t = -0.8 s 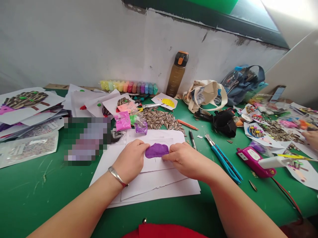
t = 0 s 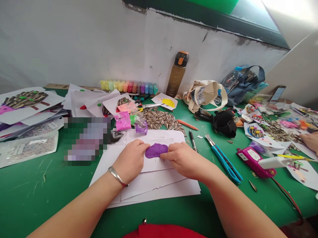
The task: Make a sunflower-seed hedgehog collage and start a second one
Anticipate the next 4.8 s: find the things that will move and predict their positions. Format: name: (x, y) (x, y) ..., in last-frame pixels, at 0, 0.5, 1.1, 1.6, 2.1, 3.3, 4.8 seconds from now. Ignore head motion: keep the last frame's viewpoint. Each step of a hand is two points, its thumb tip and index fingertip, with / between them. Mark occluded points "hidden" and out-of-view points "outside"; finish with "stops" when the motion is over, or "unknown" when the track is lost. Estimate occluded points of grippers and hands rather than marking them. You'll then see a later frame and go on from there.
right hand: (172, 157)/(162, 162) (173, 158)/(163, 163) (173, 152)/(160, 149) (176, 149)/(161, 148) (174, 151)/(161, 146) (170, 151)/(156, 147) (166, 149)/(154, 145)

